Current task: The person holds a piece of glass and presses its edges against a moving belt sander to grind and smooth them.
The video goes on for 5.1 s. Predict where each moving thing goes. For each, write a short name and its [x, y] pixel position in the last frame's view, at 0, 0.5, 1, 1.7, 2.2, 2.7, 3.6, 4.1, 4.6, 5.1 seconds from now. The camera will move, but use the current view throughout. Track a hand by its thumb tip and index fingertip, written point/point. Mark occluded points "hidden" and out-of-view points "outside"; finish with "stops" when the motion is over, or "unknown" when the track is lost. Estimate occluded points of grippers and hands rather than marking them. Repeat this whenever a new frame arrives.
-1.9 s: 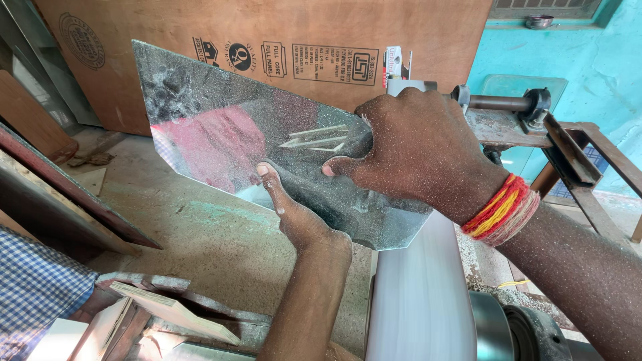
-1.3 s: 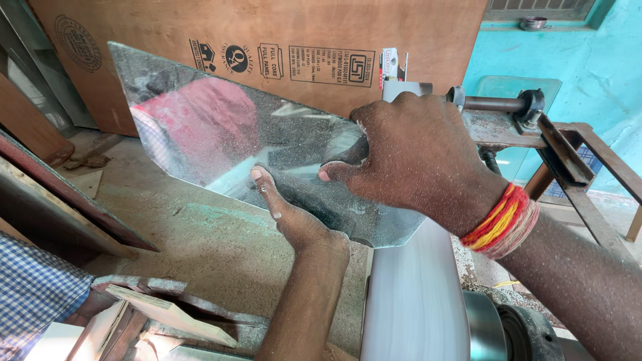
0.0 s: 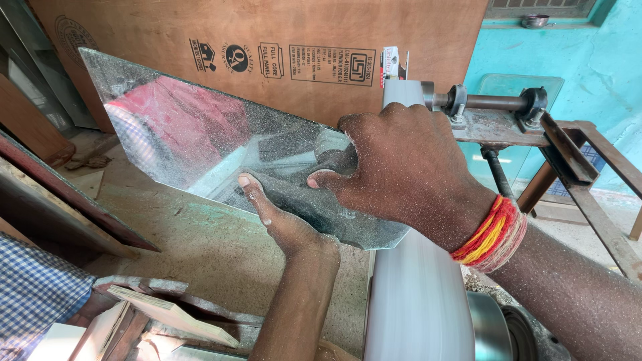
dusty glass pane with cut corners: [263, 153] [266, 154] [288, 150] [268, 146] [254, 153] [281, 142] [373, 91] [509, 105] [523, 100] [497, 39]
left hand: [240, 185]/[271, 164] [240, 181]/[267, 170] [256, 173]/[284, 183] [244, 178]/[275, 157] [237, 185]/[269, 155] [252, 172]/[288, 172] [351, 120]/[372, 141] [322, 121]/outside [323, 134]/[317, 123] [340, 131]/[330, 119]
right hand: [317, 189]/[358, 150] [314, 182]/[353, 144] [327, 178]/[369, 132] [323, 183]/[367, 140] [321, 184]/[360, 146] [325, 175]/[369, 126] [448, 114]/[479, 113] [525, 94]/outside [558, 80]/outside [521, 85]/[476, 92]

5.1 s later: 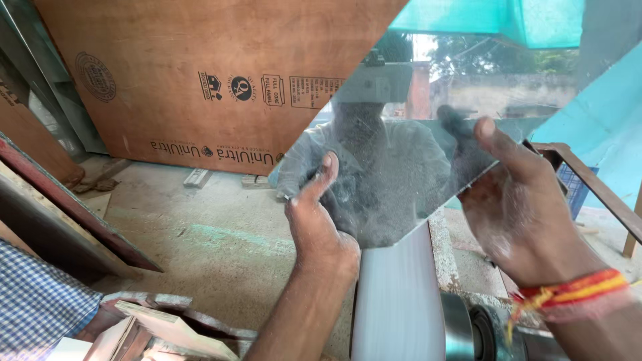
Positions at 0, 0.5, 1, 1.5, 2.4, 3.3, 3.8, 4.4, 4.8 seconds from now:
dusty glass pane with cut corners: [466, 85] [447, 106] [437, 119] [449, 119] [450, 120] [441, 122] [437, 123] [418, 121] [415, 119]
left hand: [334, 160]/[327, 148] [306, 181]/[315, 181] [315, 199]/[323, 194] [322, 196]/[325, 190] [329, 193]/[325, 204] [325, 193]/[332, 199] [321, 194]/[331, 197] [306, 202]/[326, 201] [306, 202]/[325, 200]
right hand: [489, 124]/[454, 128] [442, 115]/[424, 121] [436, 136]/[432, 118] [440, 140]/[432, 131] [446, 140]/[434, 144] [436, 140]/[434, 135] [435, 142]/[434, 134] [405, 149]/[411, 135] [397, 148]/[408, 126]

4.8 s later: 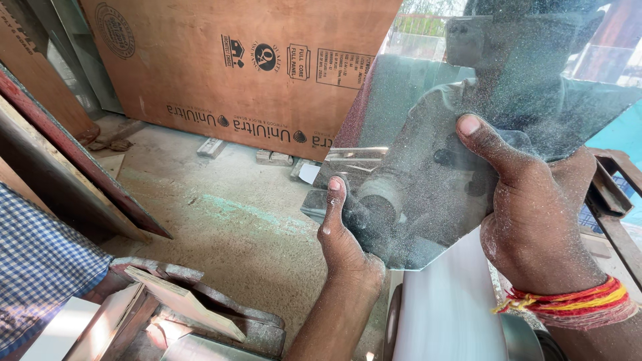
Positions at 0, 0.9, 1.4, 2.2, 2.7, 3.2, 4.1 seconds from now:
left hand: [337, 180]/[352, 182] [336, 178]/[353, 182] [338, 175]/[350, 180] [330, 179]/[344, 178] [329, 178]/[347, 168] [337, 178]/[352, 174] [340, 180]/[357, 172]
right hand: [466, 125]/[476, 101] [465, 121]/[453, 116] [462, 119]/[488, 108] [462, 126]/[489, 91] [456, 152]/[470, 119] [489, 124]/[515, 113] [500, 173]/[488, 138]

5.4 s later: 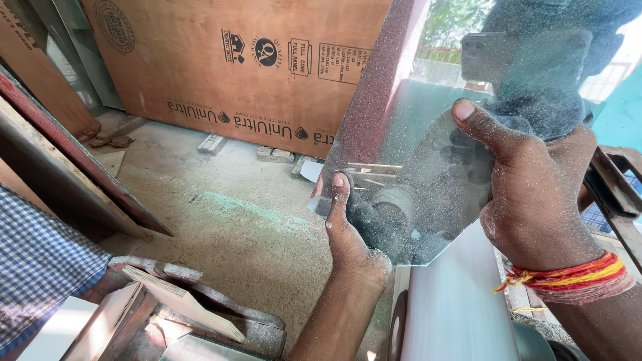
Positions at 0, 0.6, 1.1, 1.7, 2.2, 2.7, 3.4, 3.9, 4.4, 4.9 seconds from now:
dusty glass pane with cut corners: [471, 85] [469, 86] [477, 89] [501, 88] [491, 83] [477, 87] [465, 91] [493, 84] [495, 84] [485, 90]
left hand: [340, 174]/[361, 173] [338, 174]/[360, 170] [298, 191]/[329, 174] [315, 187]/[347, 168] [318, 182]/[340, 183] [311, 184]/[341, 180] [303, 189]/[337, 178] [313, 188]/[345, 187] [314, 187]/[353, 169] [307, 189]/[342, 175]
right hand: [466, 114]/[488, 96] [465, 116]/[511, 106] [482, 179]/[462, 139] [479, 173]/[503, 126] [476, 158]/[504, 128] [464, 127]/[486, 100] [446, 139]/[484, 118] [490, 130]/[535, 116] [483, 150]/[507, 128] [471, 151]/[496, 106]

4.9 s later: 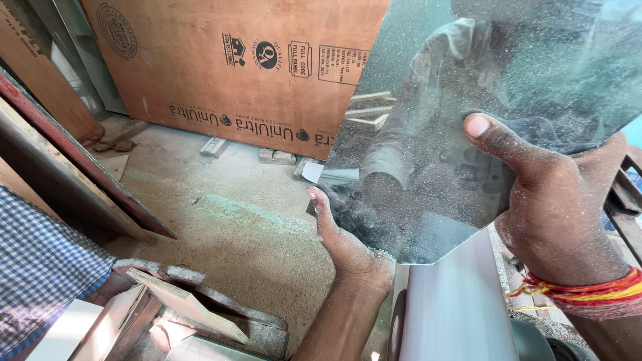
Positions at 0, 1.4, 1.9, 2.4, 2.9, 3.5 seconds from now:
dusty glass pane with cut corners: [483, 90] [511, 88] [483, 92] [481, 95] [494, 88] [473, 99]
left hand: [308, 190]/[343, 176] [324, 187]/[359, 170] [309, 198]/[339, 186] [318, 189]/[353, 176] [327, 186]/[363, 170] [306, 204]/[333, 185]
right hand: [470, 151]/[494, 106] [497, 174]/[509, 129] [504, 182]/[472, 136] [475, 116]/[525, 116] [493, 116]/[496, 118] [501, 187]/[465, 147]

